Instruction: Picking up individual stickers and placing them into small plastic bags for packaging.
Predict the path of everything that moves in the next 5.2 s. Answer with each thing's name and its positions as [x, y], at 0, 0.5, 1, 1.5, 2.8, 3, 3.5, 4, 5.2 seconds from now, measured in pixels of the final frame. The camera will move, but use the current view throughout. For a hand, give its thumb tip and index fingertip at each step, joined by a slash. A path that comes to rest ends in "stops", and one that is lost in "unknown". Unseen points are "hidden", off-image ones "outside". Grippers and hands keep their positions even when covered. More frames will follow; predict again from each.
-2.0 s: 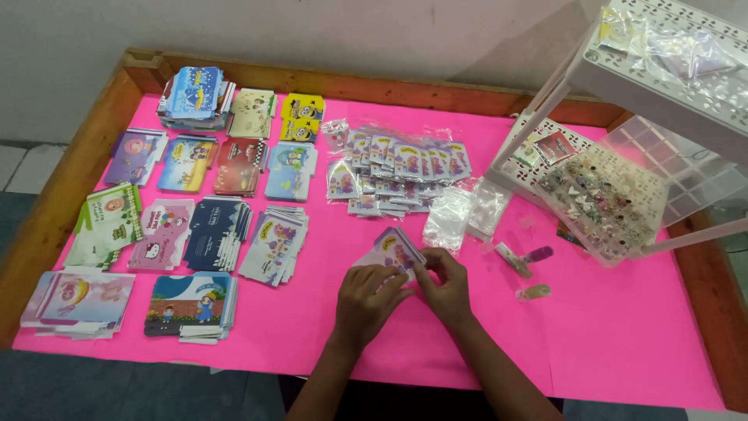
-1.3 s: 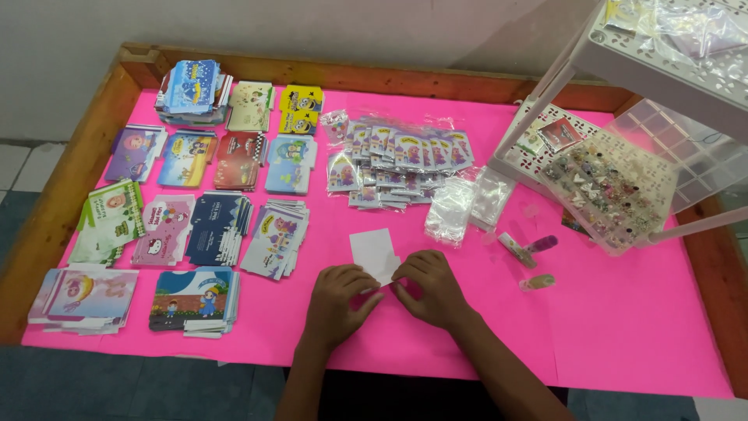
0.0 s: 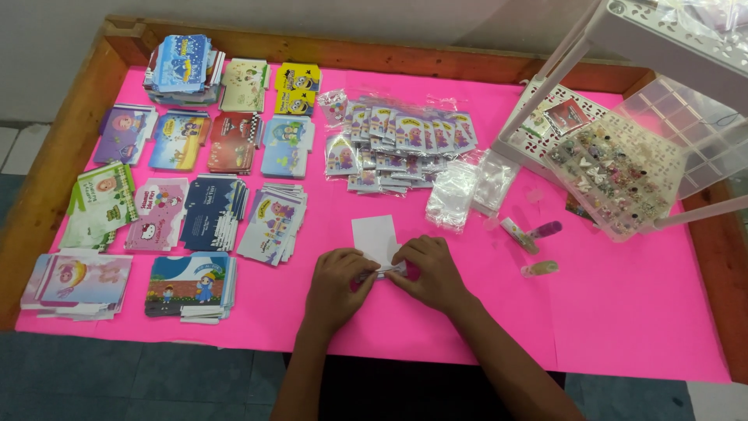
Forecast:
purple and white cartoon paper envelope: [376, 246] [377, 247] [377, 247] [376, 246] [395, 245] [400, 242] [393, 242] stops
left hand: [376, 276]/[377, 269] [370, 277]/[377, 270] [394, 276]/[383, 264] [372, 281]/[376, 261] [370, 279]/[376, 260] [383, 271]/[381, 266] [380, 268]/[371, 268] [382, 263]/[369, 266] [393, 261]/[370, 252]

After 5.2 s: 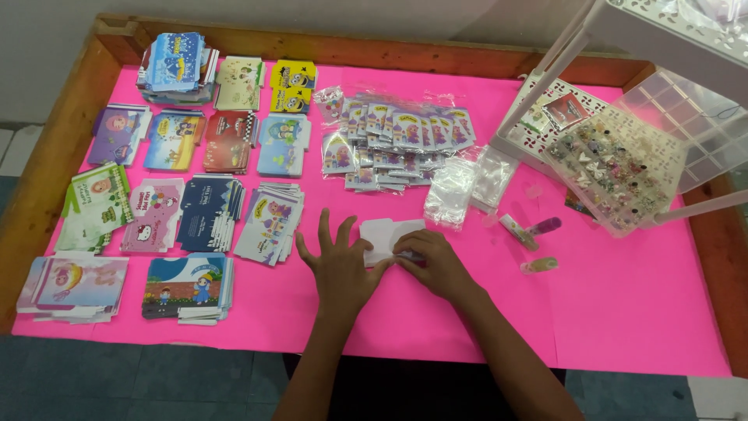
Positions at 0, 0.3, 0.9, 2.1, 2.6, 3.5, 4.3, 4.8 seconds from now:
left hand: [391, 259]/[367, 251] [385, 261]/[367, 250] [361, 252]/[359, 239] [369, 255]/[366, 243] [375, 264]/[360, 251] [383, 269]/[364, 257] [371, 264]/[368, 257] [370, 265]/[370, 256]
right hand: [397, 263]/[397, 256] [397, 263]/[397, 257] [397, 262]/[397, 256] [419, 243]/[424, 236] [413, 242]/[420, 234] [406, 254]/[405, 238] [389, 270]/[384, 255] [390, 271]/[381, 259]

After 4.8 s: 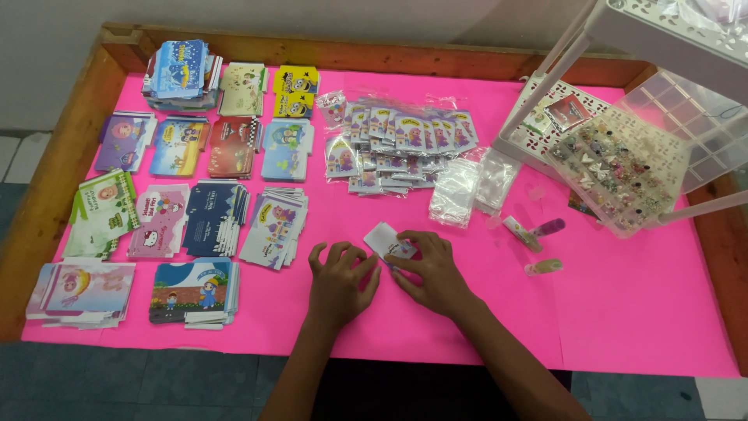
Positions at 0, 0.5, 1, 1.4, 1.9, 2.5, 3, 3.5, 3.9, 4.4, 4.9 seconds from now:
left hand: [375, 268]/[375, 258] [376, 268]/[376, 255] [373, 265]/[375, 256] [374, 266]/[375, 255] [375, 262]/[373, 254] [383, 258]/[371, 254] [382, 258]/[370, 250] [389, 253]/[399, 233] [380, 249]/[392, 229] [361, 243]/[388, 229] [357, 245]/[388, 229]
right hand: [395, 274]/[386, 262] [394, 275]/[385, 263] [396, 276]/[391, 265] [396, 276]/[392, 267] [400, 276]/[394, 268] [399, 285]/[392, 253] [395, 296]/[388, 258] [396, 296]/[389, 258] [395, 299]/[385, 263] [396, 301]/[384, 268] [398, 306]/[387, 268]

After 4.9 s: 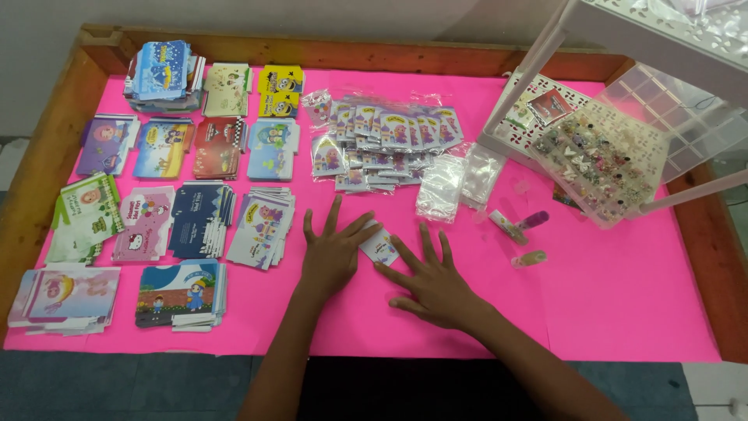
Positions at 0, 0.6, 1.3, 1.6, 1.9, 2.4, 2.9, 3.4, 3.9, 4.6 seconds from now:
glue stick with green label: [529, 258] [529, 258] [529, 258] [529, 258] [529, 258] [538, 259] [473, 250] [411, 236] [384, 262] [384, 260]
left hand: [347, 244]/[377, 227] [359, 244]/[374, 226] [383, 265]/[382, 232] [376, 247]/[373, 239] [382, 262]/[363, 237] [361, 246]/[362, 234] [360, 241]/[359, 237] stops
right hand: [389, 303]/[377, 265] [395, 254]/[392, 246] [396, 258]/[397, 245] [422, 247]/[416, 237] [523, 256]/[567, 231] [517, 267]/[563, 258] [457, 269]/[465, 238] [400, 244]/[402, 229] [373, 270]/[376, 253] [374, 267]/[377, 251]

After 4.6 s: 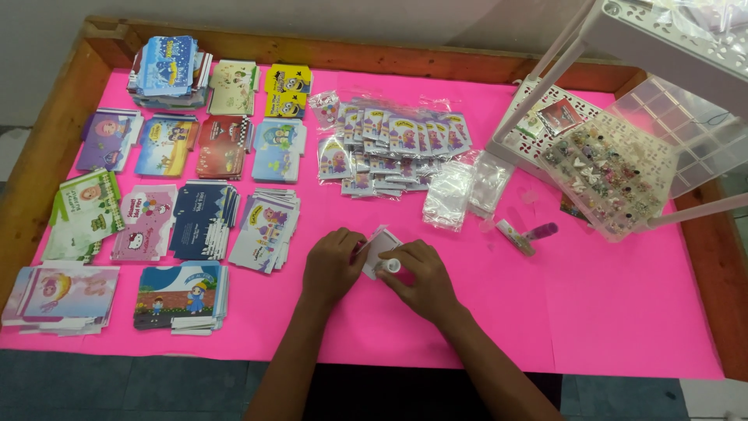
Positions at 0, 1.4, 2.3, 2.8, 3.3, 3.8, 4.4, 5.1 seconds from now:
purple and white cartoon paper envelope: [381, 251] [376, 261] [377, 262] [378, 269] stops
glue stick with green label: [388, 265] [407, 250] [530, 268] stops
left hand: [366, 247]/[361, 244] [367, 248]/[365, 246] [371, 254]/[367, 246] [373, 265]/[371, 262] [374, 266]/[374, 259] [373, 267]/[374, 255] [367, 283]/[368, 257] [367, 289]/[357, 261]
right hand: [377, 272]/[381, 256] [400, 259]/[403, 244] [519, 280]/[529, 266] [518, 279]/[532, 271] [428, 299]/[432, 267] [378, 302]/[379, 259] [376, 308]/[377, 261] [377, 309]/[377, 264]

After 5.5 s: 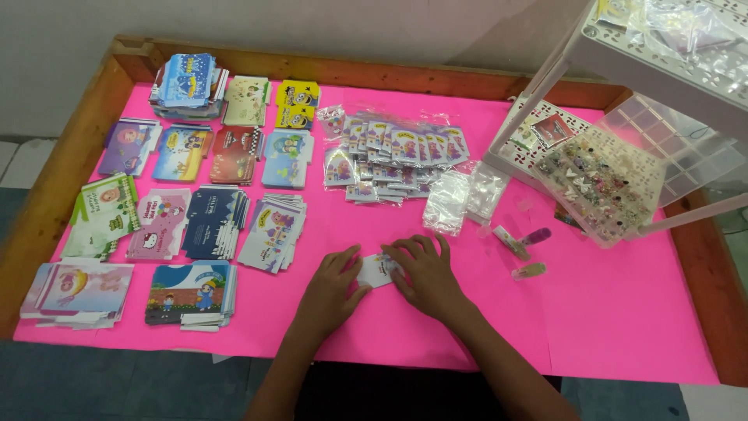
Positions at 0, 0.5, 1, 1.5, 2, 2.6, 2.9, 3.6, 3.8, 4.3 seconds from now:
purple and white cartoon paper envelope: [379, 269] [385, 278] [391, 260] [374, 255] [384, 254] [380, 255] [376, 253] [376, 254] [375, 254] [379, 266]
small clear plastic bag: hidden hidden hidden hidden hidden hidden [446, 203] [448, 208] [445, 206] [382, 244]
left hand: [370, 290]/[362, 261] [368, 293]/[365, 253] [362, 261]/[340, 246] [368, 260]/[367, 287] [376, 254]/[378, 260] [377, 257]/[376, 266] [373, 254]/[373, 264] [371, 255]/[373, 263] [371, 256]/[372, 264] [376, 267]/[376, 265]
right hand: [394, 274]/[385, 253] [400, 279]/[403, 262] [401, 274]/[403, 266] [381, 273]/[391, 250] [395, 249]/[388, 251] [391, 253]/[387, 256] [428, 240]/[445, 202] [442, 220]/[448, 216] [452, 221]/[450, 218] [397, 246]/[387, 245]

